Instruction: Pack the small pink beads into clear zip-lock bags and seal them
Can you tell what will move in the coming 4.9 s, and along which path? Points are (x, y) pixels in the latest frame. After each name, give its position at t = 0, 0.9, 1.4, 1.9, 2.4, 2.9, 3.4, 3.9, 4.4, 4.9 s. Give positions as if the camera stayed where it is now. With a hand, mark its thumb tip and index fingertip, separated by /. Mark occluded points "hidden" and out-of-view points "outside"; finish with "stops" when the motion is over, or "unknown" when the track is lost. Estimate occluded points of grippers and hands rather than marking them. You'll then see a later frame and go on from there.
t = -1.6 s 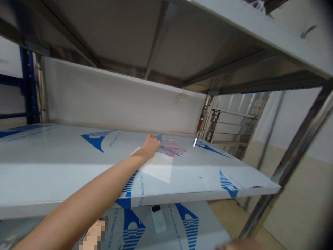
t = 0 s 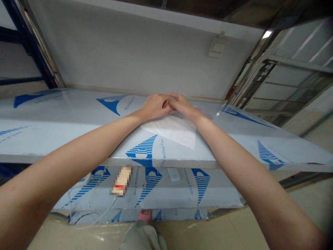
clear zip-lock bag: (170, 103) (161, 103) (161, 108) (168, 109) (166, 106) (168, 106) (168, 107) (168, 105) (166, 104) (169, 99)
small pink beads: hidden (152, 98) (155, 107) (163, 110) (161, 110) (161, 113) (162, 116) (163, 122) stops
left hand: (169, 106)/(166, 108) (152, 101)/(152, 102) (154, 102)/(155, 103) (163, 102)/(164, 102) (163, 96)/(160, 97) (165, 97)/(160, 98) (165, 101)/(163, 97) (160, 114)/(155, 115) (158, 115)/(156, 116) (161, 117)/(158, 116)
right hand: (165, 103)/(161, 99) (167, 115)/(161, 109) (165, 114)/(164, 114) (168, 117)/(169, 116) (168, 117)/(168, 117) (172, 105)/(172, 106) (172, 106)/(172, 106) (170, 110)/(170, 109) (169, 113)/(169, 111) (170, 110)/(170, 108)

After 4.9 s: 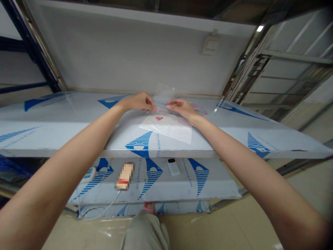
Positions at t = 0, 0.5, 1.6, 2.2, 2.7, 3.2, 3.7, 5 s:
clear zip-lock bag: (164, 97) (167, 92) hidden (134, 105) (132, 103) stops
clear zip-lock bag: hidden hidden (187, 107) (185, 109) (166, 99) (168, 101) (168, 101) (170, 99)
left hand: (157, 114)/(155, 113) (159, 104)/(159, 106) unknown
right hand: (166, 107)/(166, 105) (166, 107)/(167, 108) (191, 100)/(191, 95) (192, 105)/(189, 106) (170, 99)/(170, 100) (168, 102)/(169, 103) (170, 103)/(170, 107) (173, 97)/(171, 94)

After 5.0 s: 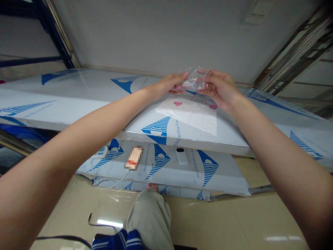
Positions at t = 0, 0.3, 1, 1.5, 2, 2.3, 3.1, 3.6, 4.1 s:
clear zip-lock bag: (195, 79) (188, 81) (180, 81) (181, 86) (188, 86) (188, 85) (193, 87) (193, 85) (190, 81)
right hand: (199, 77)/(196, 74) (196, 84)/(193, 81) (199, 82)/(190, 83) (187, 94)/(185, 96) (187, 100)/(187, 99) (188, 101)/(187, 100) (189, 98)/(187, 98) (188, 99)/(188, 97) (188, 98)/(189, 96)

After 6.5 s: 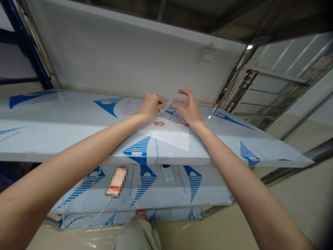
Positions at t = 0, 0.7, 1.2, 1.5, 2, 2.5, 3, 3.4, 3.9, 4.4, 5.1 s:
clear zip-lock bag: (169, 107) (170, 109) (167, 110) (169, 110) (168, 108) (162, 104) (159, 106) (161, 107) (164, 108) (168, 101) (166, 101)
left hand: (165, 105)/(165, 109) (168, 113)/(162, 113) (163, 106)/(160, 109) (169, 111)/(163, 115) (161, 105)/(161, 110) (155, 103)/(154, 97) (155, 102)/(155, 97) (158, 98)/(157, 97) (160, 101)/(158, 101) (161, 112)/(160, 110) (161, 111)/(160, 113)
right hand: (173, 104)/(174, 95) (165, 109)/(165, 114) (167, 108)/(167, 111) (167, 111)/(163, 102) (172, 108)/(168, 100) (170, 112)/(166, 107) (167, 112)/(166, 112) (165, 118)/(165, 117) (164, 120)/(164, 119) (166, 113)/(166, 114) (167, 113)/(167, 106)

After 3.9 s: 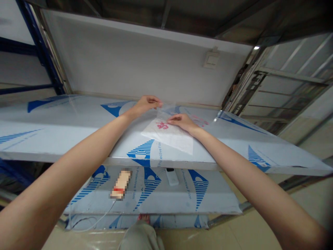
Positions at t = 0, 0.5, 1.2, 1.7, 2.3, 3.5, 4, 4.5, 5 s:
clear zip-lock bag: (167, 111) (171, 104) (170, 104) (167, 103) (165, 106) hidden hidden hidden hidden
clear zip-lock bag: hidden hidden hidden hidden hidden (182, 108) (168, 111) (171, 112) (171, 110)
left hand: (163, 104)/(162, 105) (164, 116)/(164, 113) (164, 114)/(163, 117) (166, 116)/(165, 118) (167, 105)/(169, 105) (177, 114)/(178, 115) (170, 106)/(170, 112) (169, 111)/(170, 116) (171, 107)/(169, 112)
right hand: (167, 123)/(168, 122) (170, 116)/(170, 117) (170, 116)/(171, 109) (168, 118)/(169, 111) (167, 122)/(168, 113) (185, 100)/(182, 97) (172, 107)/(169, 104) (170, 109)/(169, 107) (169, 111)/(168, 107)

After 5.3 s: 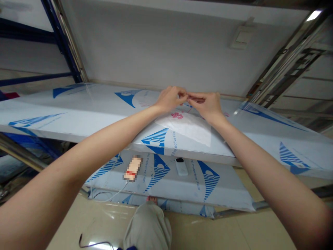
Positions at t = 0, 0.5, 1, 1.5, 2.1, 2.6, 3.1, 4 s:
clear zip-lock bag: (187, 99) (187, 99) (188, 102) (190, 103) (193, 94) (185, 95) (177, 98) hidden
left hand: (187, 96)/(186, 100) (187, 95)/(186, 101) (187, 98)/(184, 105) (190, 99)/(184, 107) (182, 97)/(182, 93) (177, 92)/(176, 92) (171, 95)/(171, 96) (229, 139)/(229, 124)
right hand: (185, 99)/(183, 94) (184, 98)/(182, 95) (186, 98)/(185, 100) (187, 98)/(186, 96) (197, 92)/(194, 88) (188, 101)/(187, 95) (188, 102)/(185, 102) unknown

